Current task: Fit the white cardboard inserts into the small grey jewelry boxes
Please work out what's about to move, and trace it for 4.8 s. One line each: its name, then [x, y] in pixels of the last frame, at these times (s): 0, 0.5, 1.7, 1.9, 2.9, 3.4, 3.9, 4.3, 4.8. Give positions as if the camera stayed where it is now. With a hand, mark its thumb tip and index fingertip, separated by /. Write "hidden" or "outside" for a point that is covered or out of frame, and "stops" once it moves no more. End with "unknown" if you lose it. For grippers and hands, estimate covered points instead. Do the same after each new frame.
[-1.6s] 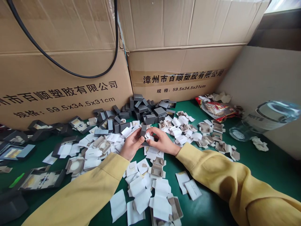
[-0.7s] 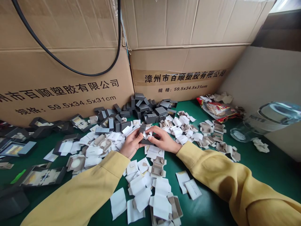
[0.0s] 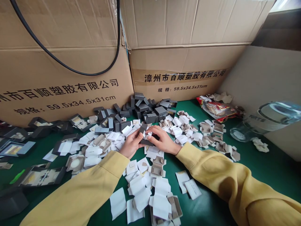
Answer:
white cardboard insert: [147, 135] [147, 138] [149, 143] [150, 144] [145, 137] [148, 139] [146, 137] [147, 138] [147, 139]
left hand: [143, 133]/[147, 128] [143, 133]/[148, 134] [146, 136]/[148, 129] [147, 137]/[148, 129] [140, 133]/[143, 130] [146, 137]/[145, 129] unknown
right hand: [149, 137]/[146, 134] [150, 133]/[145, 132] [149, 135]/[151, 140] [148, 138]/[150, 141] [147, 138]/[151, 140] [148, 138]/[153, 134] [151, 132]/[149, 133] [151, 134]/[151, 134] [151, 134]/[150, 136]

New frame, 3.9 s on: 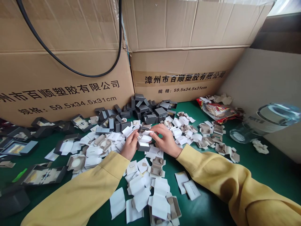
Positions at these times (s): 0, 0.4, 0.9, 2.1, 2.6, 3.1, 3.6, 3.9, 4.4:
small grey jewelry box: [144, 141] [146, 140] [147, 140] [143, 134] [144, 136] stops
right hand: [151, 133]/[149, 133] [151, 134]/[151, 135] [151, 134]/[150, 136] [147, 139]/[148, 133] [150, 141]/[145, 139] [149, 143]/[146, 143] [149, 143]/[149, 147] [148, 143]/[148, 145] [151, 134]/[149, 136]

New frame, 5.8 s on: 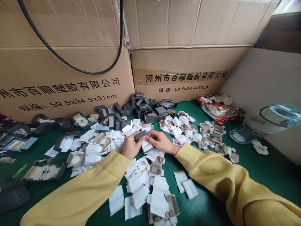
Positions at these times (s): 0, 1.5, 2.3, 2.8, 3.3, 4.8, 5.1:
small grey jewelry box: [142, 136] [147, 137] [151, 140] [149, 139] [146, 134] [102, 127] [102, 127]
left hand: [145, 136]/[144, 136] [152, 140]/[150, 134] [148, 147]/[154, 140] [147, 147]/[153, 138] [144, 141]/[149, 132] [139, 127]/[136, 122] [128, 123]/[131, 117]
right hand: [146, 139]/[150, 141] [150, 137]/[150, 134] [149, 140]/[148, 138] [148, 137]/[151, 136] [151, 134]/[151, 130] [152, 134]/[148, 133] [151, 134]/[148, 134]

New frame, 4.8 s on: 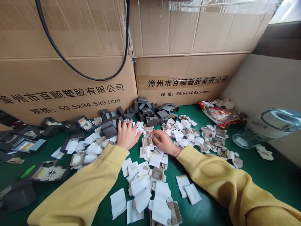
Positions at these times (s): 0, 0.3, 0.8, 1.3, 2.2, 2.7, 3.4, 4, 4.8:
small grey jewelry box: hidden [129, 126] [138, 124] [147, 133] [144, 133] [145, 131] [146, 139] [146, 140] [152, 141]
white cardboard insert: hidden hidden hidden hidden hidden [160, 133] [156, 137] [157, 136] [154, 145]
left hand: [141, 130]/[138, 125] [131, 126]/[133, 120] [131, 118]/[134, 114] [142, 131]/[145, 124] [139, 129]/[147, 126] [139, 129]/[147, 129] [141, 135]/[150, 131] [142, 135]/[152, 133] [150, 139]/[152, 133]
right hand: [154, 137]/[150, 136] [153, 137]/[150, 137] [155, 133]/[153, 126] [149, 146]/[150, 141] [159, 145]/[153, 140] [160, 132]/[159, 131] [160, 133]/[158, 132] [163, 135]/[158, 133] [162, 142]/[154, 138]

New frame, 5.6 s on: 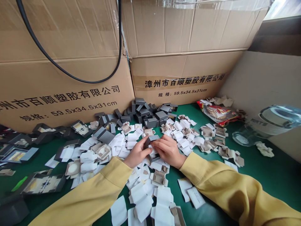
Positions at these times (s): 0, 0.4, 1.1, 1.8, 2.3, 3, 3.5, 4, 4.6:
left hand: [153, 148]/[155, 137] [155, 150]/[155, 139] [150, 147]/[151, 137] [146, 138]/[147, 136] [146, 138]/[147, 136] [148, 140]/[146, 134] [146, 140]/[146, 135] stops
right hand: [155, 145]/[151, 145] [155, 150]/[150, 149] [153, 153]/[150, 149] [149, 161]/[149, 152] [148, 164]/[148, 152] [148, 160]/[148, 150] [148, 161]/[147, 151] stops

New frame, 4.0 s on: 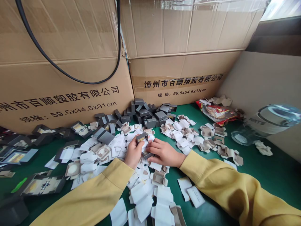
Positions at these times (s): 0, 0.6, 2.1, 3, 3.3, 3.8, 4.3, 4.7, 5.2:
pile of white cardboard inserts: [182, 133] [182, 133] [182, 133] [182, 133] [182, 133] [179, 132] [174, 142] stops
right hand: [148, 161]/[147, 153] [148, 161]/[146, 153] [156, 148]/[152, 140] [153, 149]/[149, 144] [152, 150]/[150, 147] [179, 132]/[180, 130] [178, 136]/[179, 133] [177, 134]/[177, 132] [180, 131]/[176, 131]

